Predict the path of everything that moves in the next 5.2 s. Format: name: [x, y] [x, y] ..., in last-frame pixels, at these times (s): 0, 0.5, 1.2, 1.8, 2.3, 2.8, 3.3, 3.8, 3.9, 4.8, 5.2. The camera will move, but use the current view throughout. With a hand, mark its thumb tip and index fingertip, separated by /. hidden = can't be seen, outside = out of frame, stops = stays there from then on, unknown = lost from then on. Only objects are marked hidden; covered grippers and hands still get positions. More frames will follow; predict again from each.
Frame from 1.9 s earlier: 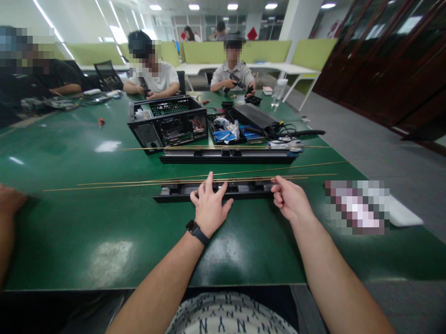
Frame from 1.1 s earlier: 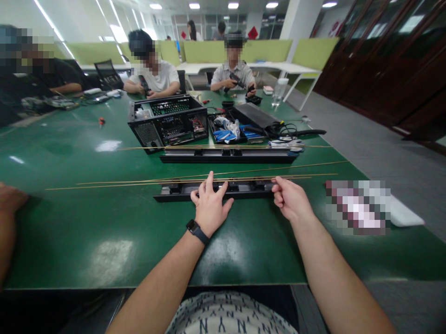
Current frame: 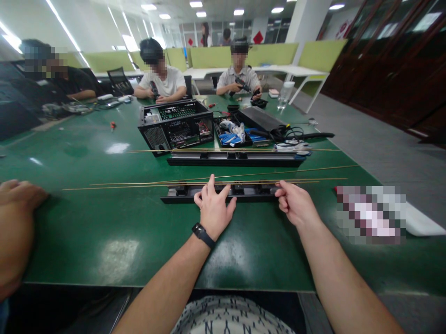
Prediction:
left hand: [233, 198]/[230, 186] [232, 195]/[230, 187] [232, 196]/[222, 178] [234, 197]/[226, 180] [231, 195]/[226, 184] [231, 198]/[227, 189] [232, 200]/[225, 187] [233, 200]/[224, 186] stops

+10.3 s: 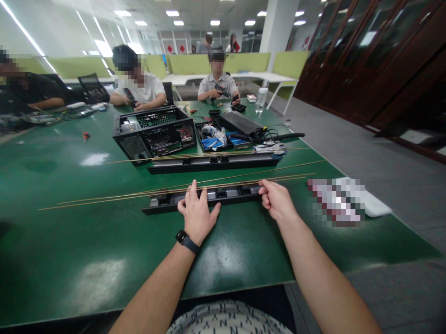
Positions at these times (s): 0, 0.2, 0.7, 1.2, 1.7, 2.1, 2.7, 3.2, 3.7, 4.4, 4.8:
long thin brass rod: [177, 193] [177, 193] [178, 192] [179, 192] [184, 191] [190, 190] [196, 189] [199, 189] stops

